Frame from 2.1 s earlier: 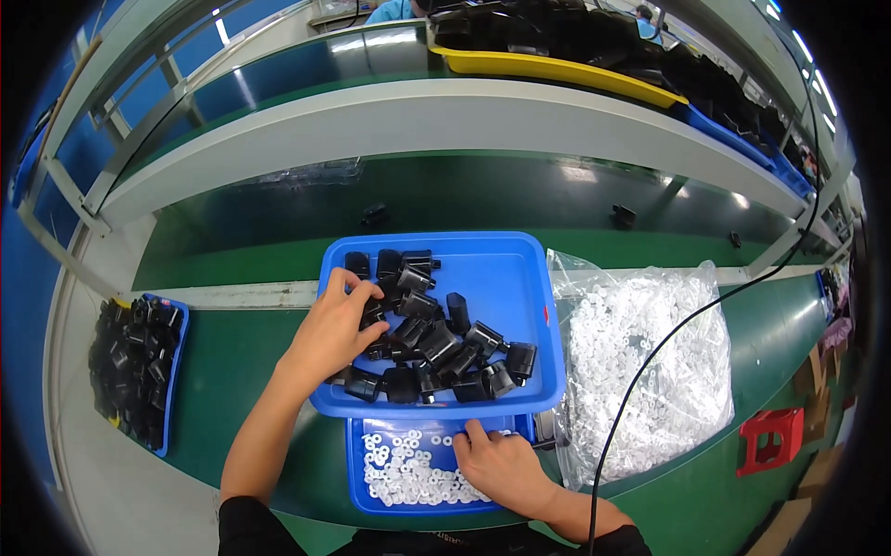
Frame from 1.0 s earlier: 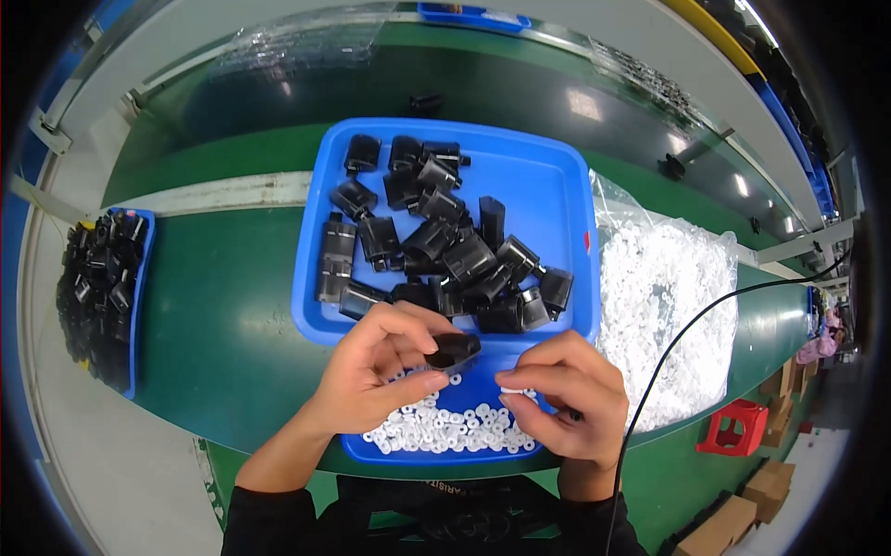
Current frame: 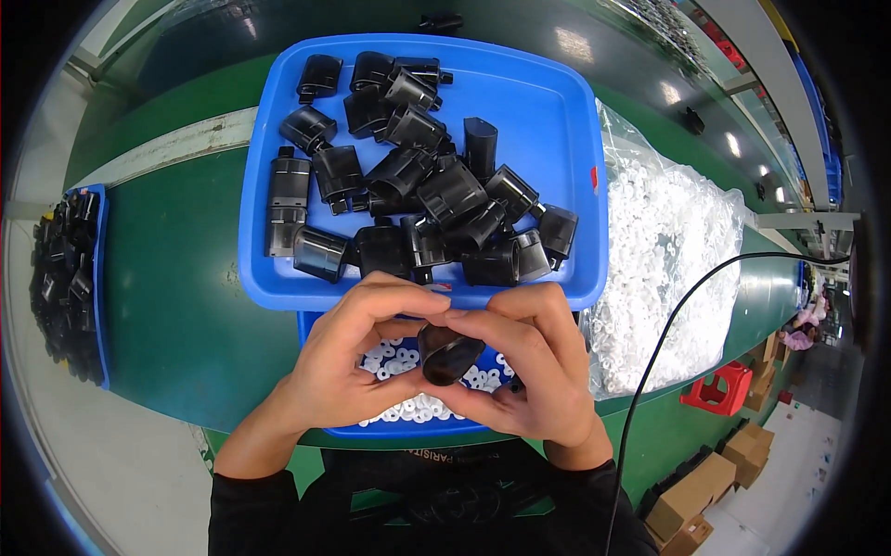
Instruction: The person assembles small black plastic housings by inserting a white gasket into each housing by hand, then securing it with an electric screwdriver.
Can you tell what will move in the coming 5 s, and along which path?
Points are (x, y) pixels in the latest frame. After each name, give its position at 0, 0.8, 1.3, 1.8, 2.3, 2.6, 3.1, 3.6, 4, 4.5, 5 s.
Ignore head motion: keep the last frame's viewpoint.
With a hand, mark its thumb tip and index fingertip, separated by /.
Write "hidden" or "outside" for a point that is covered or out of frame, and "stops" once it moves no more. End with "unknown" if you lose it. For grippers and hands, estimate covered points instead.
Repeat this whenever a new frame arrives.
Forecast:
black plastic housing: (450, 353) (432, 387) (420, 393) (410, 375) (423, 374) (411, 382) (405, 387) (398, 385) (395, 382) (344, 390) (370, 239)
black rod-shaped driver tool: hidden (479, 402) (456, 396) hidden hidden hidden hidden (440, 394) (507, 380) (574, 361) (546, 326)
left hand: (430, 373)/(442, 300) (450, 394)/(453, 358) (458, 401)/(457, 366) (454, 387)/(457, 344) (449, 386)/(463, 344) (452, 386)/(462, 350) (455, 387)/(458, 352) (443, 385)/(450, 344) (450, 387)/(450, 343) (416, 353)/(404, 326) (370, 243)/(343, 187)
right hand: (444, 379)/(457, 305) (665, 481)/(626, 476) (579, 482)/(490, 491) (623, 498)/(474, 485) (609, 446)/(592, 399) (582, 447)/(502, 458) (552, 465)/(472, 437) (553, 445)/(479, 460) (505, 436)/(466, 452) (603, 459)/(602, 441) (460, 346)/(451, 314)

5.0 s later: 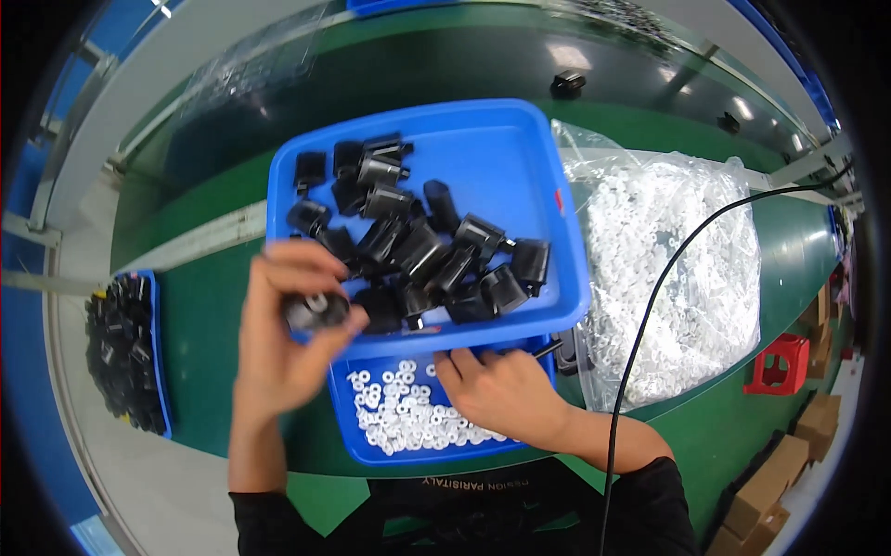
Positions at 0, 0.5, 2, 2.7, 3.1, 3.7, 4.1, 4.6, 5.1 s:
black plastic housing: (316, 309) (370, 93) (410, 111) stops
black plastic housing: (418, 250) (418, 250) (412, 370) (427, 384) (432, 382) (423, 398) (416, 407) (440, 407) (444, 405)
black rod-shaped driver tool: (546, 349) (522, 353) hidden hidden hidden hidden (492, 447) (423, 411) (492, 443)
white ring gasket: hidden hidden (466, 391) (424, 375) hidden hidden hidden hidden hidden
left hand: (356, 305)/(322, 269) (382, 109)/(371, 89) (427, 393)/(402, 349) (433, 391)/(410, 359) (443, 404)/(420, 323) (451, 409)/(422, 326) (452, 409)/(445, 378) stops
right hand: (468, 378)/(455, 352) (450, 387)/(452, 375) (467, 411)/(457, 378) (435, 407)/(431, 356) (446, 402)/(442, 363) (442, 412)/(436, 372) (454, 450)/(438, 407) (576, 480)/(498, 494) (550, 459)/(439, 458)

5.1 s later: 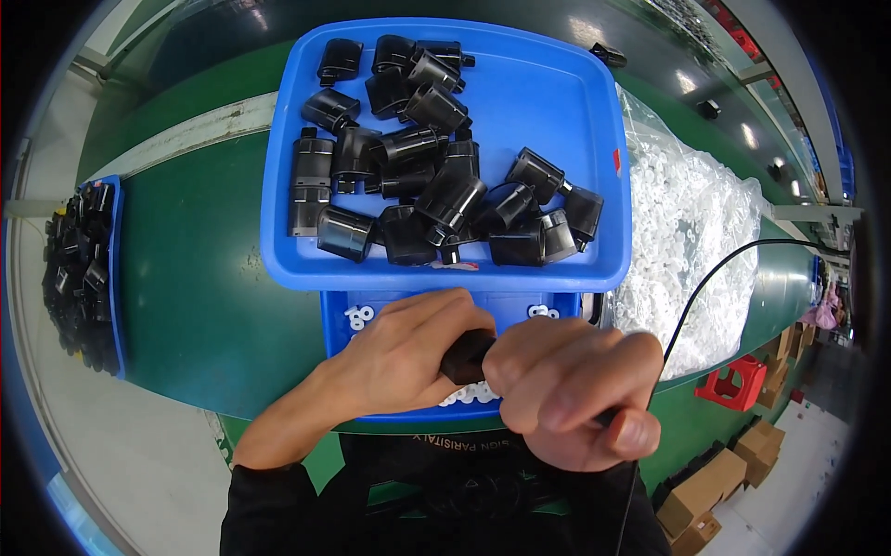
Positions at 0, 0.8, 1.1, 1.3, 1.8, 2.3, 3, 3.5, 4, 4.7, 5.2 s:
black plastic housing: (468, 357) (465, 367) (453, 351) (442, 354) (410, 327) (405, 346) (438, 368) (429, 350) (400, 354) (477, 82) outside
black rod-shaped driver tool: (592, 413) (573, 433) (558, 409) (565, 400) (584, 408) (588, 430) (559, 446) (542, 408) (547, 408) (523, 304) (510, 295)
left hand: (475, 367)/(488, 330) (473, 369)/(488, 335) (460, 355)/(475, 324) (466, 355)/(469, 326) (429, 320)/(419, 302) (457, 335)/(442, 318) (463, 364)/(456, 337) (472, 356)/(450, 320) (439, 325)/(410, 314) (421, 119)/(381, 75) (414, 12)/outside
right hand: (653, 430)/(522, 431) (661, 451)/(520, 405) (633, 441)/(534, 389) (768, 469)/(713, 477) (477, 515)/(415, 512) outside (660, 425)/(545, 369) (604, 404)/(469, 407) (735, 457)/(634, 494) (447, 331)/(441, 301) (426, 332)/(432, 319)

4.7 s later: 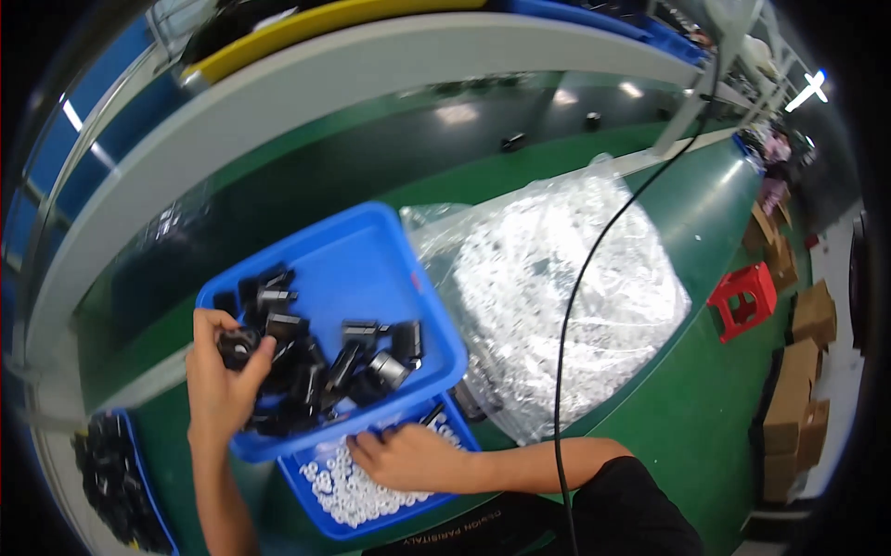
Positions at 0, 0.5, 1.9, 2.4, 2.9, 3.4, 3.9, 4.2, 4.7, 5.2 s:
black plastic housing: (237, 346) (264, 210) (288, 234) stops
black plastic housing: hidden hidden (280, 320) (246, 422) (301, 465) (304, 461) (326, 474) (337, 475) stops
black rod-shaped driver tool: (432, 414) (421, 411) (416, 422) (412, 430) (419, 477) (402, 484) (346, 445) (323, 480) (308, 474) hidden
left hand: (267, 341)/(233, 326) (268, 223)/(254, 208) (304, 332)/(279, 298) (310, 453)/(259, 370) (372, 485)/(348, 460) (382, 484)/(347, 431) (393, 479)/(376, 463) (395, 477)/(377, 463) (392, 487)/(376, 463) (391, 488)/(379, 462)
right hand: (380, 458)/(365, 439) (366, 464)/(366, 453) (388, 479)/(358, 468) (384, 490)/(363, 483) (364, 501)/(356, 468) (357, 497)/(344, 453) (412, 510)/(378, 487) (420, 487)/(366, 485) (365, 498)/(322, 463) (366, 496)/(318, 475)

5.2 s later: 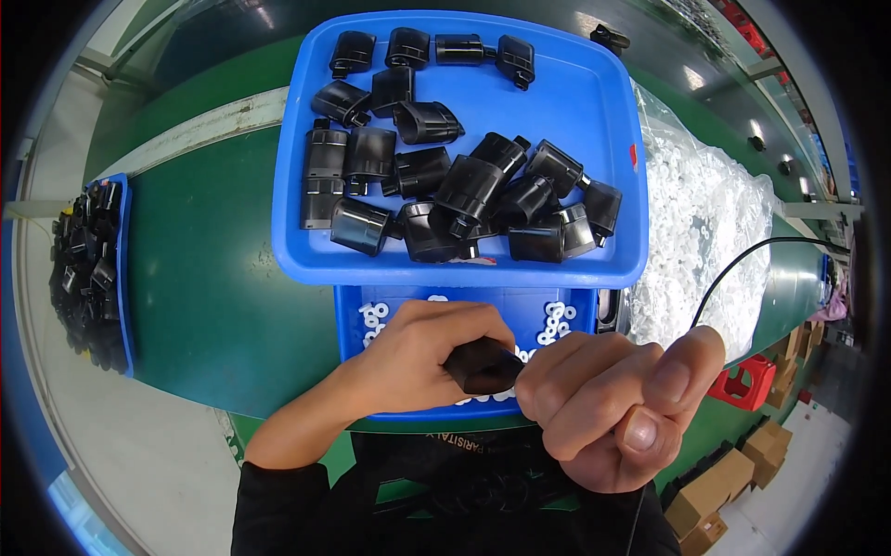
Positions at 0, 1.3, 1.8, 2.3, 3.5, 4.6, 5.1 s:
black plastic housing: (482, 366) (343, 94) (397, 1) (625, 64) stops
black plastic housing: (515, 60) (515, 60) (515, 60) (507, 68) (483, 347) (511, 200) (544, 298)
black rod-shaped driver tool: hidden (543, 317) (518, 306) (518, 309) (566, 388) hidden (799, 392)
white ring gasket: hidden hidden hidden hidden (483, 331) (500, 192) hidden
left hand: (492, 382)/(504, 346) (470, 55)/(434, 35) outside (498, 89)/(470, 38) (477, 359)/(488, 306) (560, 238)/(551, 164) (590, 311)/(584, 286)
right hand: (657, 436)/(594, 389) (456, 346)/(443, 320) (431, 340)/(439, 334) (437, 364)/(437, 355) (464, 383)/(508, 321) unknown

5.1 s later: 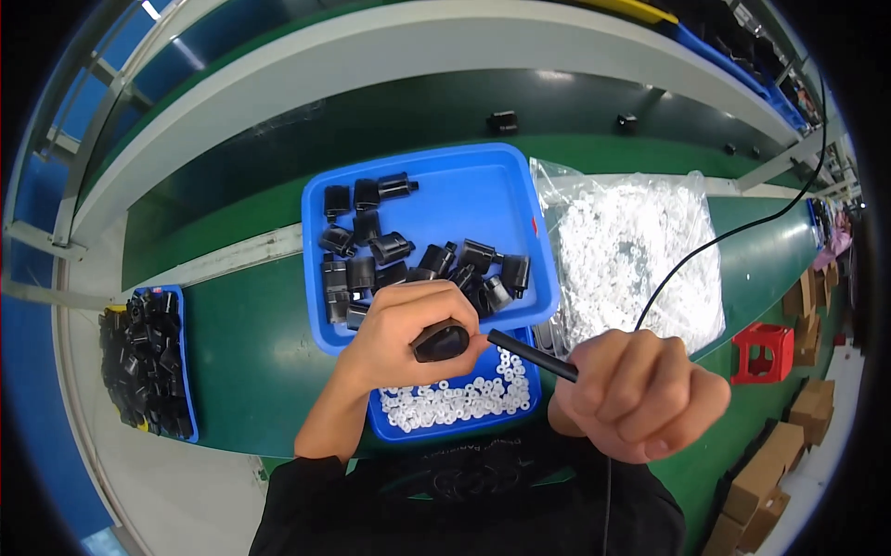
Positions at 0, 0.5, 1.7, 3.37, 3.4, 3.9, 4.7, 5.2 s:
black plastic housing: (440, 342) (455, 338) (432, 330) (394, 134) (395, 131) hidden hidden (463, 154)
black plastic housing: (420, 287) (420, 287) (420, 287) hidden hidden hidden (396, 318) (419, 361)
black rod-shaped driver tool: (536, 357) hidden hidden (478, 343) (477, 343) (479, 340) (474, 339) (499, 343)
left hand: (481, 344)/(466, 332) (476, 360)/(470, 328) (464, 353)/(454, 321) (393, 144)/(382, 128) (391, 143)/(380, 126) (414, 284)/(410, 257) (396, 329)/(382, 290) (435, 369)/(426, 337)
right hand: (671, 445)/(652, 441) (535, 361)/(516, 377) (492, 354)/(494, 364) (421, 383)/(420, 373) (421, 382)/(420, 372) (418, 382)/(422, 373) (418, 386)/(421, 376) (460, 400)/(455, 387)

